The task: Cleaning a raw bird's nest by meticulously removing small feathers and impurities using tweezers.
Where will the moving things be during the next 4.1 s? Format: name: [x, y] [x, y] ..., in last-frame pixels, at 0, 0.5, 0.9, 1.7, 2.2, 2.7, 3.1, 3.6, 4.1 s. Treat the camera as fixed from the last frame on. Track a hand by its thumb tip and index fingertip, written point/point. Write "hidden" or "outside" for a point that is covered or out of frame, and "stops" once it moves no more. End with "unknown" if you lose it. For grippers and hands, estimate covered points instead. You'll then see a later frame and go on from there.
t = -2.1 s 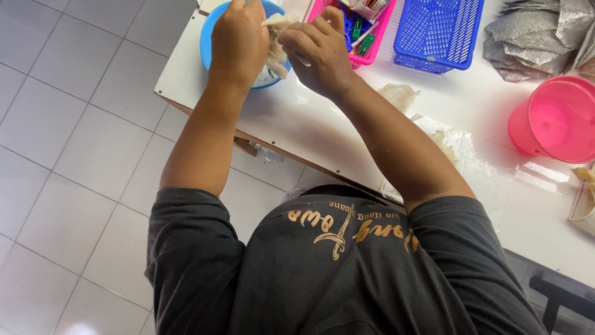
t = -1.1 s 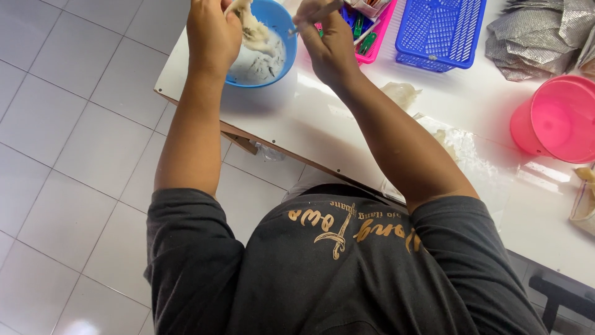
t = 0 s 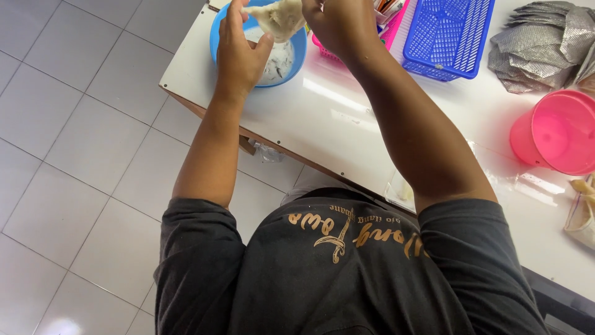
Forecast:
wet cream-colored bird's nest: [279, 19] [298, 39] [303, 45] [300, 43] [297, 50] [283, 34] [278, 34] [279, 26] [275, 29]
metal tweezers: hidden hidden hidden hidden [318, 10] [321, 23] [300, 39] [306, 41] [310, 36]
left hand: [266, 36]/[246, 0] [287, 53]/[285, 0] [285, 41]/outside [298, 59]/outside [288, 50]/[298, 34] [273, 29]/[277, 12] [271, 30]/[280, 4] [290, 49]/[281, 11] [275, 45]/[276, 18]

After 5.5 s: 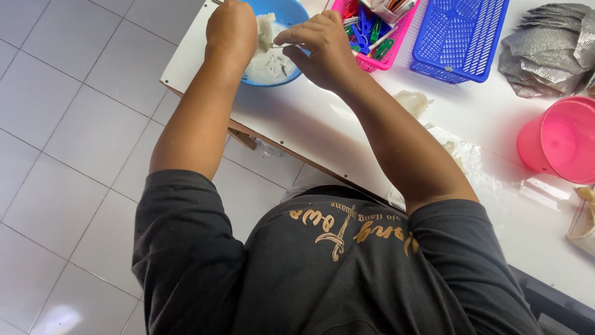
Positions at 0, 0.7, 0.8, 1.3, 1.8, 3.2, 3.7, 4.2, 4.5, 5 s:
wet cream-colored bird's nest: [265, 33] [271, 32] [271, 22] [264, 48] [264, 42] hidden hidden hidden [260, 32] [257, 13]
metal tweezers: [290, 44] [311, 44] [315, 45] [322, 44] [323, 44] [332, 47] stops
left hand: [234, 36]/[241, 35] [243, 30]/[251, 31] [241, 22]/[254, 18] [235, 37]/[243, 38] [236, 38]/[246, 39] unknown
right hand: [282, 46]/[277, 45] [305, 43]/[303, 43] [309, 44]/[308, 43] [315, 42]/[314, 40] [317, 42]/[316, 42] [330, 43]/[324, 44] [330, 45]/[324, 45] [326, 47]/[321, 48] [328, 48]/[325, 49] [328, 48]/[326, 50]

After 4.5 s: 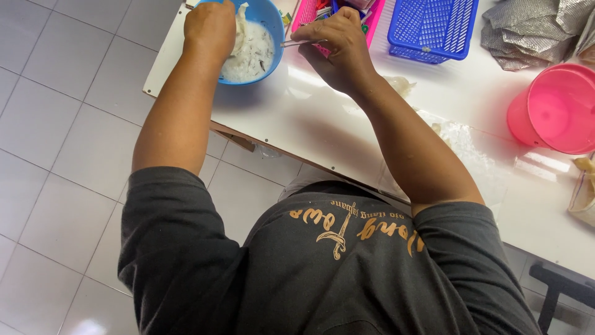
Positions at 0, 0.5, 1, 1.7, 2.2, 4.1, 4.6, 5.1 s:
wet cream-colored bird's nest: [239, 33] [233, 14] [241, 30] [240, 32] [240, 35] [230, 39] [229, 36] [229, 33]
left hand: [215, 30]/[224, 21] [199, 25]/[212, 9] [212, 34]/[219, 34] [212, 32]/[219, 31] [211, 20]/[221, 18] [209, 26]/[228, 15] unknown

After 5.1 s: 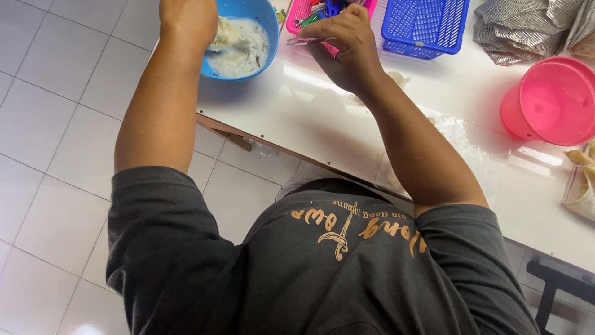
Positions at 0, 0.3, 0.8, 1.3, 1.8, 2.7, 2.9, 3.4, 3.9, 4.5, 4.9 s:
wet cream-colored bird's nest: [227, 35] [227, 33] [234, 36] [233, 35] [231, 35] [242, 40] [240, 35] [243, 44] [238, 42] stops
metal tweezers: [311, 40] [311, 41] [310, 41] [307, 41] [311, 38] [316, 44] [321, 43] [329, 40] [341, 40] outside outside
right hand: [305, 37]/[302, 39] [305, 38]/[303, 39] [304, 37]/[302, 39] [301, 38]/[299, 39] [306, 34]/[303, 37] [306, 40]/[307, 42] [312, 39]/[313, 43] [326, 36]/[322, 38] [345, 37]/[340, 35] outside outside

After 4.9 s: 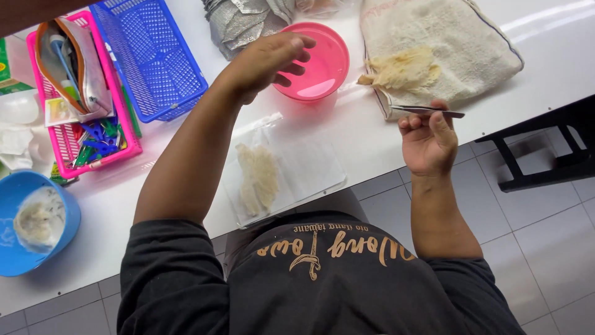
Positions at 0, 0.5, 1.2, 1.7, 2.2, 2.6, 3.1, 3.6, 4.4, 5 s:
metal tweezers: [428, 111] [412, 118] [410, 119] [409, 119] [410, 119] [409, 119] [409, 119] [409, 119] [374, 70] [363, 63]
left hand: [297, 44]/[314, 47] [309, 70]/[306, 70] [301, 72]/[308, 75] [300, 70]/[305, 77] [304, 75]/[307, 79] [302, 70]/[304, 78] [321, 66]/[306, 76] [299, 73]/[310, 75] [292, 54]/[316, 49] [296, 64]/[317, 52]
right hand: [435, 114]/[434, 105] [420, 121]/[420, 112] [418, 121]/[418, 112] [418, 121]/[417, 113] [418, 121]/[417, 112] [416, 121]/[416, 113] [416, 122]/[416, 112] [415, 121]/[416, 113] [375, 72]/[374, 62] [359, 68]/[356, 58]

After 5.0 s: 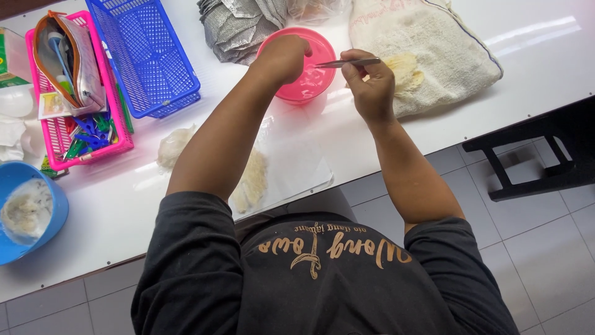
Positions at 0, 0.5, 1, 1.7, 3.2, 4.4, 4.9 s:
metal tweezers: [350, 62] [351, 72] [354, 74] [349, 70] [464, 128] [461, 122] [464, 117]
left hand: [287, 64]/[308, 53] [291, 74]/[296, 80] [316, 67]/[311, 64] [320, 58]/[325, 65] [403, 17]/outside [396, 2]/[392, 5] [419, 8]/outside
right hand: [346, 67]/[343, 57] [351, 73]/[348, 65] [355, 75]/[353, 68] [348, 73]/[342, 66] [472, 129]/[477, 123] [469, 126]/[476, 114] [473, 120]/[477, 111]

